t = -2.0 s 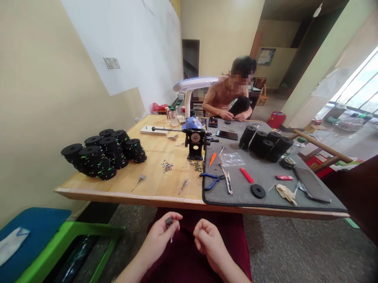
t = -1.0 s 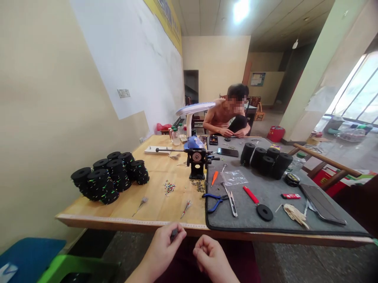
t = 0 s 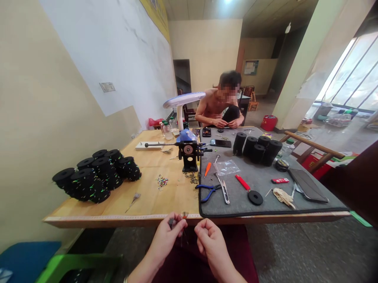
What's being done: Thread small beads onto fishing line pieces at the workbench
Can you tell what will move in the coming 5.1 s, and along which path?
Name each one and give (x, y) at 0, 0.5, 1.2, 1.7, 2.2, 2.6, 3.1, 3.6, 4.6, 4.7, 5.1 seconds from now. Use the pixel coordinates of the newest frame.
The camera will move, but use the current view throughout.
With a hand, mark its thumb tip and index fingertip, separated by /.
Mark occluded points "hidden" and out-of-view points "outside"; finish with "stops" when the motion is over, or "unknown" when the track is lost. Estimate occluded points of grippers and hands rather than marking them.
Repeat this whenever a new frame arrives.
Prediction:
dark grey bead bundle with white stem: (172, 223) (175, 242) (173, 237) (173, 235) (173, 236) (174, 239) (178, 243) (179, 243) (174, 233) (171, 231) (158, 215)
brown bead bundle with thin stem: (184, 215) (188, 232) (187, 228) (181, 230) (180, 230) (181, 233) (184, 235) (187, 240) (181, 228) (179, 228) (172, 207)
left hand: (188, 219)/(183, 225) (192, 236)/(186, 244) (191, 232)/(189, 232) (189, 230)/(187, 235) (187, 230)/(185, 234) (186, 232)/(186, 236) (189, 236)/(189, 241) (193, 238)/(191, 244) (187, 231)/(185, 230) (185, 230)/(183, 231) (175, 211)/(172, 212)
right hand: (195, 225)/(198, 233) (188, 230)/(192, 238) (190, 228)/(194, 236) (191, 232)/(194, 242) (189, 238)/(192, 247) (192, 233)/(195, 242) (192, 229)/(194, 236) (197, 226)/(200, 235) (189, 243)/(194, 248) (192, 242)/(195, 246) (196, 240)/(200, 244)

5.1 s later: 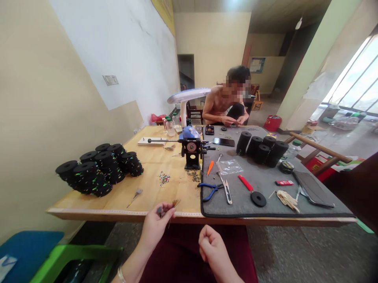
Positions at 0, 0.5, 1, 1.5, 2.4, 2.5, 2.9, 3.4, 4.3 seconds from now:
dark grey bead bundle with white stem: (160, 211) (163, 194) (175, 234) (174, 230) (177, 236) (178, 236) (183, 230) (191, 235) (186, 239)
brown bead bundle with thin stem: (174, 204) (178, 195) stops
left hand: (177, 208)/(174, 209) (170, 188)/(169, 179) (197, 232)/(195, 232) (192, 225)/(191, 232) (194, 232)/(192, 241) (194, 233)/(191, 241) (189, 232)/(190, 232) (197, 237)/(191, 244) (197, 234)/(194, 240)
right hand: (198, 238)/(202, 242) (200, 229)/(204, 235) (200, 231)/(202, 238) (196, 235)/(200, 241) (190, 238)/(191, 237) (189, 237)/(193, 242) (200, 228)/(202, 235) (195, 231)/(198, 238) (196, 231)/(199, 240)

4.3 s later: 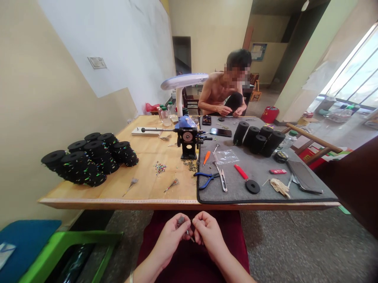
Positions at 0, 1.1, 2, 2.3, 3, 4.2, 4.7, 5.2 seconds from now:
dark grey bead bundle with white stem: (182, 224) (182, 222) (182, 224) (182, 227) (178, 217) (176, 218) (181, 218) (188, 219)
left hand: (193, 220)/(190, 225) (191, 221)/(189, 223) (192, 224)/(190, 228) (193, 224)/(193, 231) (186, 214)/(188, 217) (190, 216)/(188, 223) (186, 220)/(190, 212) (193, 222)/(188, 223)
right hand: (191, 217)/(195, 225) (191, 218)/(194, 226) (195, 214)/(198, 223) (193, 215)/(197, 225) (194, 232)/(196, 234) (190, 225)/(189, 224) (192, 218)/(196, 223) (193, 215)/(197, 221)

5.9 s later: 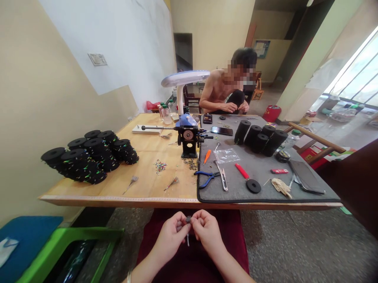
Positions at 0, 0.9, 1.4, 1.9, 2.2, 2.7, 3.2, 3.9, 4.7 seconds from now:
dark grey bead bundle with white stem: (188, 222) (178, 219) (178, 222) (182, 223) (184, 225) (186, 225) (185, 222) (184, 223) (175, 212)
left hand: (195, 223)/(187, 228) (190, 216)/(187, 221) (187, 217)/(187, 221) (188, 221)/(189, 223) (188, 223)/(191, 225) (191, 223)/(192, 227) (191, 222)/(191, 226) (192, 223)/(193, 227) (181, 210)/(184, 212)
right hand: (189, 217)/(194, 223) (191, 219)/(195, 228) (190, 220)/(195, 227) (191, 217)/(196, 226) (191, 216)/(193, 223) (195, 212)/(197, 219) (197, 211)/(198, 219) (194, 214)/(196, 221) (195, 229)/(197, 231)

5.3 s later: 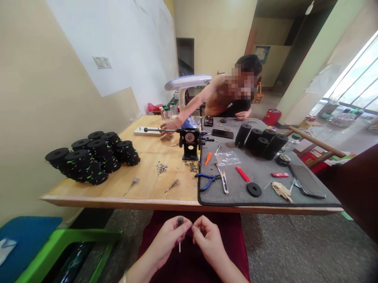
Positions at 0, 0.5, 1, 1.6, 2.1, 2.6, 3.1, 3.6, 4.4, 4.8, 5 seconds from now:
dark grey bead bundle with white stem: (180, 222) (178, 221) (167, 219) (163, 201) (159, 188) stops
left hand: (192, 222)/(190, 228) (190, 216)/(188, 225) (185, 209)/(183, 216) (167, 178)/(170, 173) (193, 169)/(190, 168) (196, 168)/(194, 165) (193, 201)/(192, 199) (187, 214)/(189, 213) stops
right hand: (192, 226)/(194, 233) (194, 217)/(190, 219) (189, 218)/(194, 222) (199, 215)/(200, 218) (203, 217)/(204, 220) (203, 218)/(204, 221) (197, 218)/(200, 224) (189, 221)/(191, 230) stops

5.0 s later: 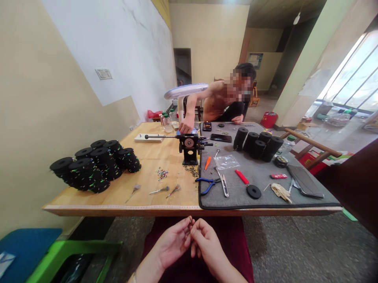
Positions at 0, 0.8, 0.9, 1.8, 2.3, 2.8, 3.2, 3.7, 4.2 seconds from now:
left hand: (190, 220)/(193, 219) (192, 219)/(193, 220) (192, 219)/(193, 220) (194, 221)/(196, 225) (195, 222)/(192, 225) (192, 219)/(188, 220) (185, 213)/(181, 211) (181, 209)/(175, 205) (199, 209)/(195, 215)
right hand: (190, 224)/(193, 234) (189, 227)/(193, 234) (189, 227)/(193, 234) (192, 222)/(194, 231) (192, 222)/(195, 229) (192, 229)/(194, 234) (202, 225)/(201, 231) (208, 223)/(207, 230) (207, 219)/(202, 212)

